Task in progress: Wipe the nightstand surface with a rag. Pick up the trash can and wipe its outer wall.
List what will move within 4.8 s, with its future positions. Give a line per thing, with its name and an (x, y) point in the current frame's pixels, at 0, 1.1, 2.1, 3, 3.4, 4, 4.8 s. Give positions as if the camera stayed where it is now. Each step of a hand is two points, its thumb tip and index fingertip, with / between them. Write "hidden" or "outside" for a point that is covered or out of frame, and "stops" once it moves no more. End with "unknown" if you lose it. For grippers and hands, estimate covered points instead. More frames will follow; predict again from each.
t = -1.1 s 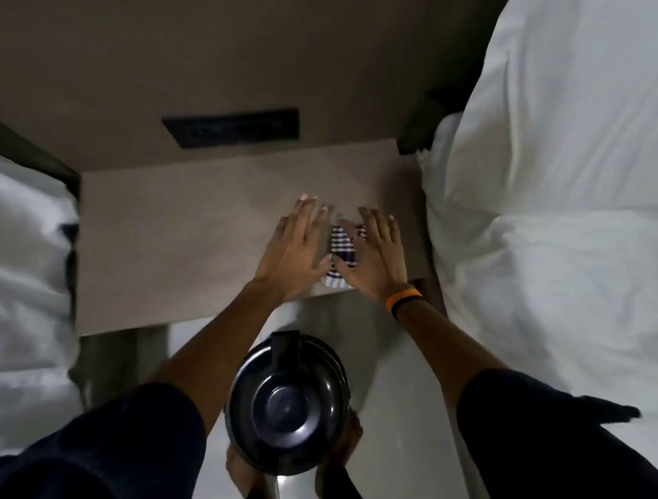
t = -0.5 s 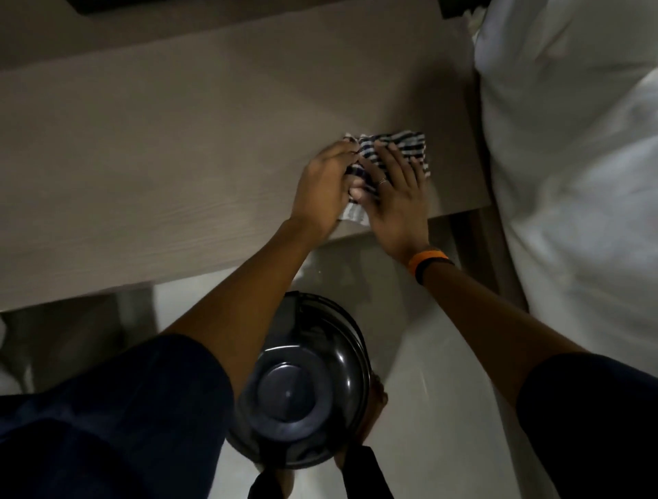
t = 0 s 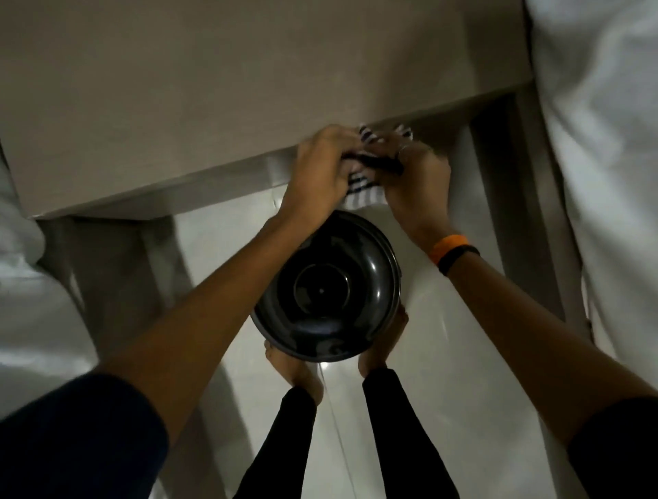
striped checkered rag: (372, 165) (345, 286) (349, 284) hidden hidden (354, 273) (352, 281)
dark pedal trash can with black lid: (325, 288) (307, 261) (281, 286) hidden hidden (296, 304) (322, 274)
left hand: (341, 176)/(355, 158) (324, 323)/(268, 256) (270, 297)/(226, 258) unknown
right hand: (367, 172)/(367, 150) (330, 287)/(332, 263) (335, 289)/(349, 267) unknown

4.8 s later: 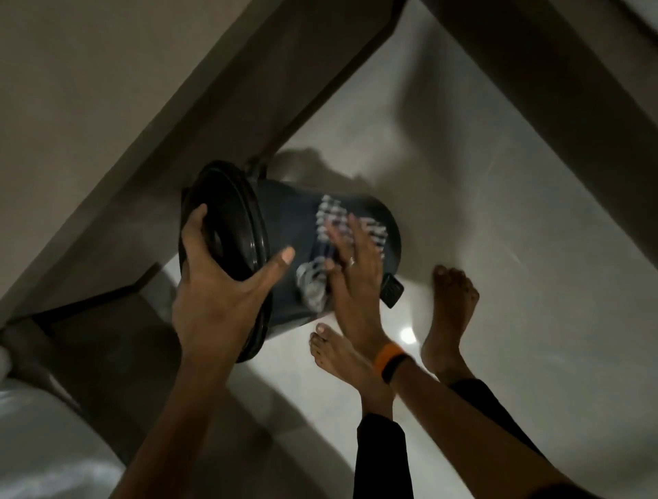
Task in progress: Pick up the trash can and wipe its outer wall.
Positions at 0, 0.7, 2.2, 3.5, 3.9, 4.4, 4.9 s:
striped checkered rag: (339, 247) (350, 206) (365, 228) (384, 185) (362, 244) (375, 259) (398, 248)
dark pedal trash can with black lid: (286, 255) (284, 235) (311, 234) (303, 217) (302, 264) (301, 263) (300, 257)
left hand: (303, 273)/(219, 206) (294, 237)/(199, 183) (295, 274)/(229, 244) (326, 251)/(244, 168) (282, 261)/(235, 225) (267, 260)/(241, 244) (285, 265)/(213, 206)
right hand: (340, 242)/(342, 211) (341, 209)/(340, 177) (366, 225)/(371, 193) (378, 175)/(370, 162) (356, 267)/(344, 229) (364, 279)/(371, 239) (383, 270)/(396, 227)

